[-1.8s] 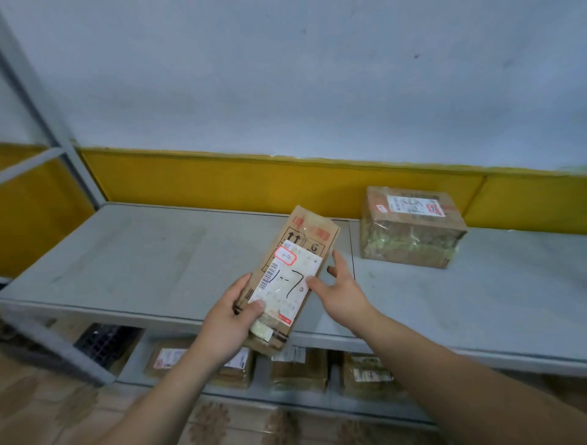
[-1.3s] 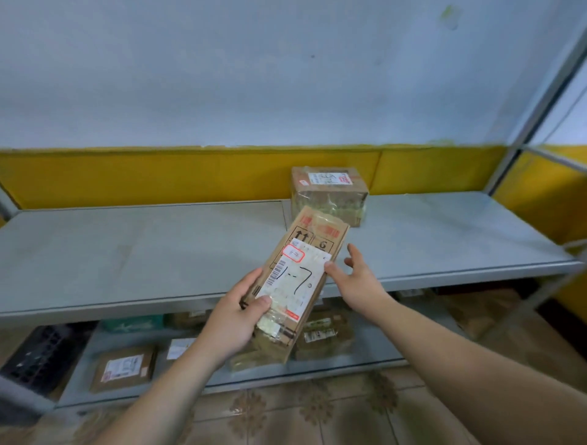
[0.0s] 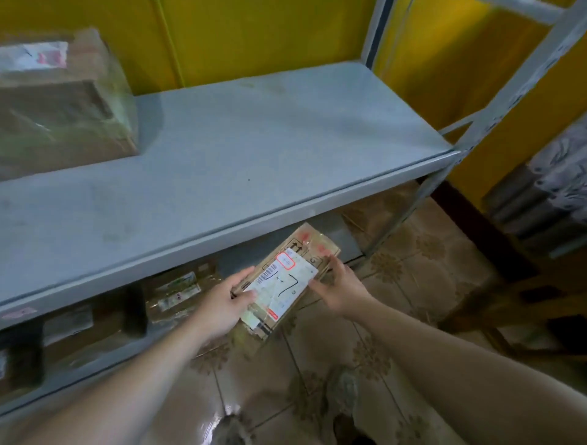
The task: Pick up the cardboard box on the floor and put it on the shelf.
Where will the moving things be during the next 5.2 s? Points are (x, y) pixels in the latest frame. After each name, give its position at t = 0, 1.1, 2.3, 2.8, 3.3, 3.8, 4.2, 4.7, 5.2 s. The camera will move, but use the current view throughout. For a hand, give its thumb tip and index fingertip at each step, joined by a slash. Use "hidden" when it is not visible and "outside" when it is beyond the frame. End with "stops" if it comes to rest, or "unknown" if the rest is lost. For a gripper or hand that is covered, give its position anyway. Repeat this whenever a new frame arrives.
narrow cardboard box labeled 1-7: (281, 286) (270, 261) (259, 258) stops
left hand: (255, 293)/(256, 266) (269, 267)/(262, 242) (277, 305)/(267, 275) outside unknown
right hand: (307, 277)/(324, 251) (293, 261)/(305, 239) (316, 280)/(326, 260) (161, 341)/(187, 258) unknown

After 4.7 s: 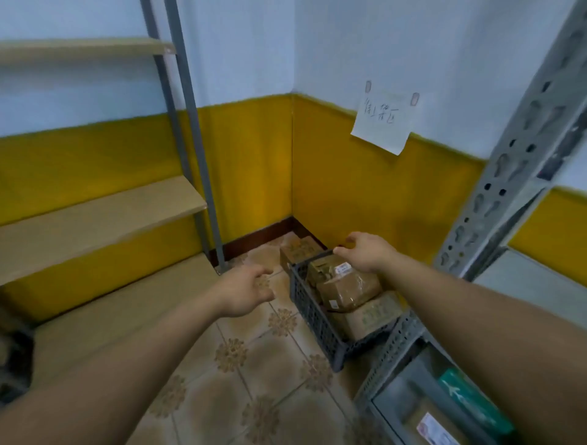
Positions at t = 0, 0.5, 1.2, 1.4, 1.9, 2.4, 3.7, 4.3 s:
brown clear-taped box labeled 1-5: (349, 288) (349, 288) (349, 288) (349, 293) (356, 319) (353, 314) (371, 212) (355, 274)
left hand: (276, 291)/(271, 266) (299, 243)/(299, 237) (318, 233)/(322, 232) (320, 244)/(324, 243) (328, 282)/(327, 281) (334, 278)/(337, 275) (301, 163)/(315, 139) (244, 188)/(265, 148)
right hand: (331, 244)/(347, 233) (353, 244)/(364, 247) (362, 239)/(368, 250) (351, 248)/(364, 257) (347, 274)/(370, 273) (353, 271)/(373, 278) (334, 168)/(366, 161) (262, 197)/(296, 209)

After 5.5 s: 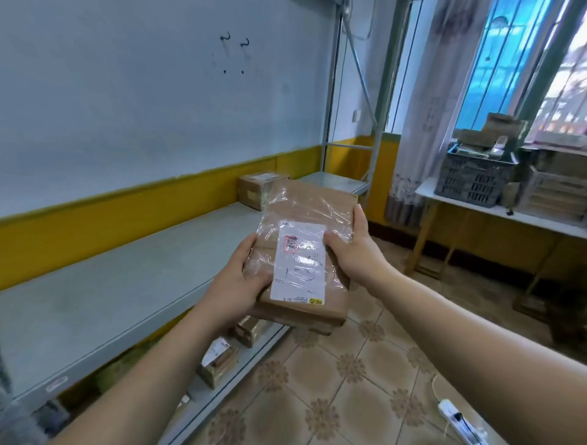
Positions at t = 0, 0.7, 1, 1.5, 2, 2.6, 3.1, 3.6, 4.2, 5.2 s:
brown clear-taped box labeled 1-5: (301, 253) (325, 221) (309, 222) (305, 228) (292, 233) (281, 229) (268, 228) (258, 228) (252, 226) (257, 205)
left hand: (271, 264)/(253, 227) (334, 189)/(324, 173) (326, 182)/(316, 171) (312, 180)/(306, 172) (312, 179)/(304, 175) (311, 176)/(304, 173) (317, 174)/(303, 169) (312, 176)/(299, 169) (305, 177)/(293, 168) (312, 171)/(299, 164)
right hand: (326, 229)/(358, 200) (361, 174)/(377, 162) (347, 170)/(356, 160) (330, 172)/(340, 168) (323, 175)/(325, 171) (321, 171)/(319, 168) (324, 189)/(320, 186) (324, 188)/(319, 186) (325, 188)/(319, 187) (308, 173)/(299, 172)

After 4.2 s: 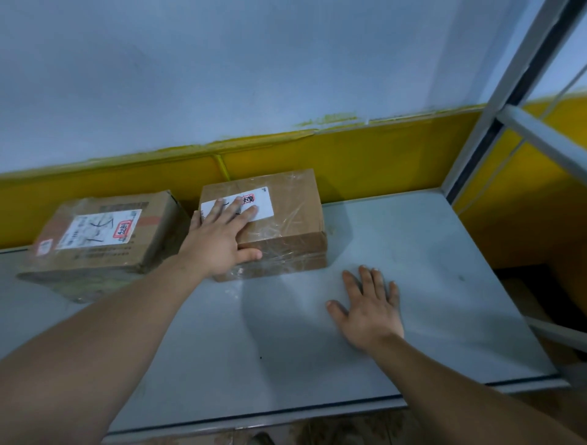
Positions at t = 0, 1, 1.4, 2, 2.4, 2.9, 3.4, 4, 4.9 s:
brown clear-taped box labeled 1-5: (264, 225) (298, 187) stops
left hand: (262, 250)/(253, 201) outside outside outside outside outside outside outside outside
right hand: (332, 298)/(347, 268) (99, 330)/(124, 288) outside outside outside outside outside outside outside

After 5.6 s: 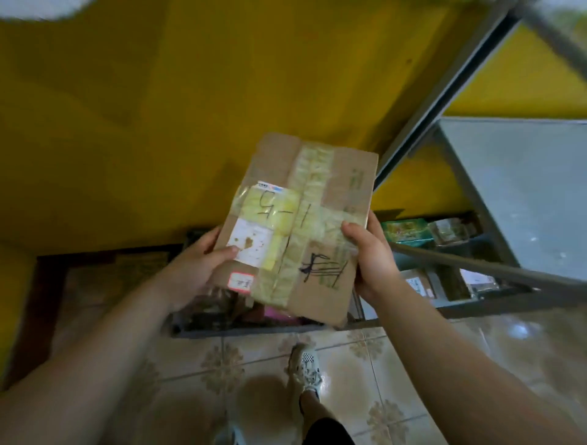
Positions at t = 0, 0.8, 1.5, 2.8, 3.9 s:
cardboard box with yellow tape: (298, 229) hidden hidden outside outside

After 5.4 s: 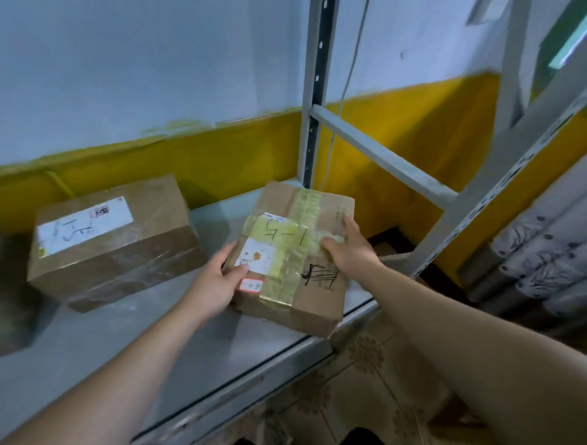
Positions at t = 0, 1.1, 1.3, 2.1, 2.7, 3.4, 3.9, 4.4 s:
cardboard box with yellow tape: (292, 257) (299, 234) (305, 228) (268, 202) (262, 197) stops
left hand: (244, 265)/(237, 240) (277, 248)/(254, 222) (252, 226)/(240, 207) (173, 239)/(139, 207) (166, 239)/(135, 207) outside outside (133, 241)/(108, 212)
right hand: (324, 235)/(347, 210) (310, 221)/(317, 194) (288, 240)/(287, 207) (246, 208)/(258, 185) (239, 202)/(251, 180) (111, 228)/(133, 200) (101, 224)/(127, 195) (220, 209)/(236, 186)

